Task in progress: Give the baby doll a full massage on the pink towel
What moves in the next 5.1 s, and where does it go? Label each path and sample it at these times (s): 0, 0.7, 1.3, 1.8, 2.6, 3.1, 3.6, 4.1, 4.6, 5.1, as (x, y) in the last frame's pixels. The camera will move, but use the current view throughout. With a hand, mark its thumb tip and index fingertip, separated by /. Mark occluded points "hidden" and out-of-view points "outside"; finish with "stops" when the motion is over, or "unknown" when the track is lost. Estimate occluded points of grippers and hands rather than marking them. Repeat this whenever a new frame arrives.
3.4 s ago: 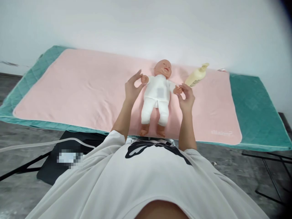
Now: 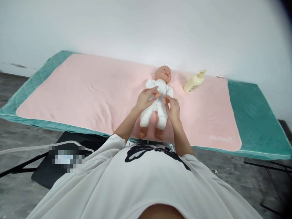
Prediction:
left hand: (157, 98)/(158, 87) (154, 96)/(156, 89) (132, 94)/(128, 90) (129, 102)/(127, 98) (146, 95)/(146, 89) (152, 101)/(157, 97) (145, 95)/(143, 90) (128, 97)/(125, 92) (130, 101)/(127, 97) (132, 91)/(129, 85)
right hand: (166, 102)/(165, 96) (167, 103)/(167, 97) (184, 110)/(188, 103) (183, 112)/(187, 105) (173, 102)/(174, 94) (165, 105)/(162, 99) (178, 104)/(179, 96) (186, 111)/(188, 105) (185, 111)/(187, 106) (187, 99)/(193, 92)

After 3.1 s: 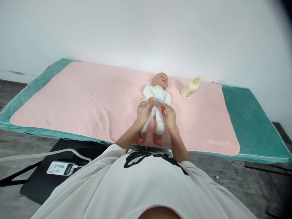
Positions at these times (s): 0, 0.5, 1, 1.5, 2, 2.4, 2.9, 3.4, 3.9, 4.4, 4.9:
left hand: (151, 106)/(155, 103) (144, 100)/(142, 96) (127, 103)/(123, 98) (128, 106)/(125, 103) (131, 97)/(128, 91) (151, 102)/(151, 97) (150, 104)/(151, 102) (131, 100)/(128, 93) (128, 106)/(126, 102) (128, 104)/(124, 101) (129, 81)/(127, 80)
right hand: (163, 110)/(160, 104) (175, 109)/(176, 101) (184, 115)/(185, 109) (183, 116)/(185, 110) (184, 104)/(190, 98) (164, 105)/(164, 98) (161, 108)/(158, 102) (182, 109)/(186, 101) (184, 116)/(186, 109) (182, 113)/(188, 108) (187, 92)/(188, 89)

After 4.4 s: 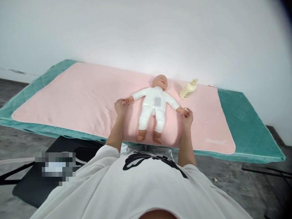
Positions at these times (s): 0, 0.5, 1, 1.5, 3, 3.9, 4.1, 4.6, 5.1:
left hand: (129, 103)/(126, 100) (131, 82)/(130, 80) (143, 73)/(144, 74) (147, 79)/(146, 82) (137, 105)/(133, 100) (134, 97)/(130, 90) (138, 83)/(132, 77) (146, 73)/(145, 73) (148, 76)/(147, 78)
right hand: (181, 113)/(186, 108) (185, 93)/(186, 90) (177, 81)/(175, 81) (173, 86)/(171, 87) (173, 113)/(175, 108) (179, 104)/(183, 98) (180, 90)/(182, 85) (173, 79)/(172, 79) (170, 82)/(170, 84)

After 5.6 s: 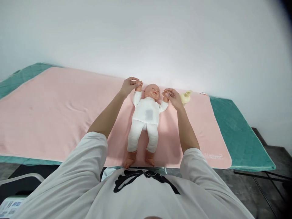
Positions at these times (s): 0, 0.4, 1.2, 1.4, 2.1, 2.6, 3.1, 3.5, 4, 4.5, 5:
left hand: (141, 84)/(138, 82) (134, 104)/(133, 98) (126, 124)/(123, 118) (126, 125)/(125, 119) (122, 105)/(120, 100) (136, 77)/(136, 79) (139, 81)/(140, 86) (138, 82)/(138, 87) (138, 83)/(138, 84) (127, 98)/(125, 95) (125, 119)/(120, 112)
right hand: (166, 94)/(166, 91) (167, 115)/(167, 110) (166, 132)/(165, 125) (168, 131)/(168, 124) (175, 115)/(176, 109) (167, 85)/(167, 85) (167, 86)/(164, 87) (167, 86)/(163, 88) (165, 95)/(164, 91) (168, 118)/(169, 110) (164, 130)/(166, 122)

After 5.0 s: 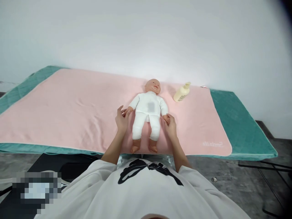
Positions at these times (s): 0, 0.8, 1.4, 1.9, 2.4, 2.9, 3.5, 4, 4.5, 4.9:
left hand: (129, 111)/(123, 105) (128, 110)/(122, 104) (132, 79)/(129, 78) (140, 78)/(139, 81) (140, 80)/(139, 84) (138, 79)/(135, 75) (127, 102)/(122, 95) (131, 114)/(128, 107) (130, 115)/(130, 110) (125, 106)/(122, 98)
right hand: (165, 120)/(167, 114) (171, 117)/(177, 110) (174, 88)/(176, 84) (166, 84)/(166, 84) (165, 86)/(164, 86) (167, 85)/(169, 82) (171, 111)/(176, 103) (166, 118)/(168, 113) (166, 120)/(167, 114) (175, 111)/(179, 104)

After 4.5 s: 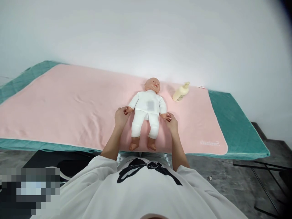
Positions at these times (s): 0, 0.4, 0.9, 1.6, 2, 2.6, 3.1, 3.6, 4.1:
left hand: (129, 113)/(129, 108) (125, 104)/(122, 95) (131, 82)/(126, 76) (140, 77)/(140, 79) (140, 78)/(141, 81) (133, 78)/(132, 75) (124, 100)/(120, 93) (128, 111)/(125, 108) (128, 111)/(128, 111)
right hand: (165, 119)/(166, 113) (174, 110)/(179, 103) (174, 91)/(175, 88) (166, 82)/(165, 84) (167, 83)/(166, 87) (172, 88)/(173, 84) (172, 113)/(174, 107) (168, 116)/(168, 115) (169, 118)/(166, 117)

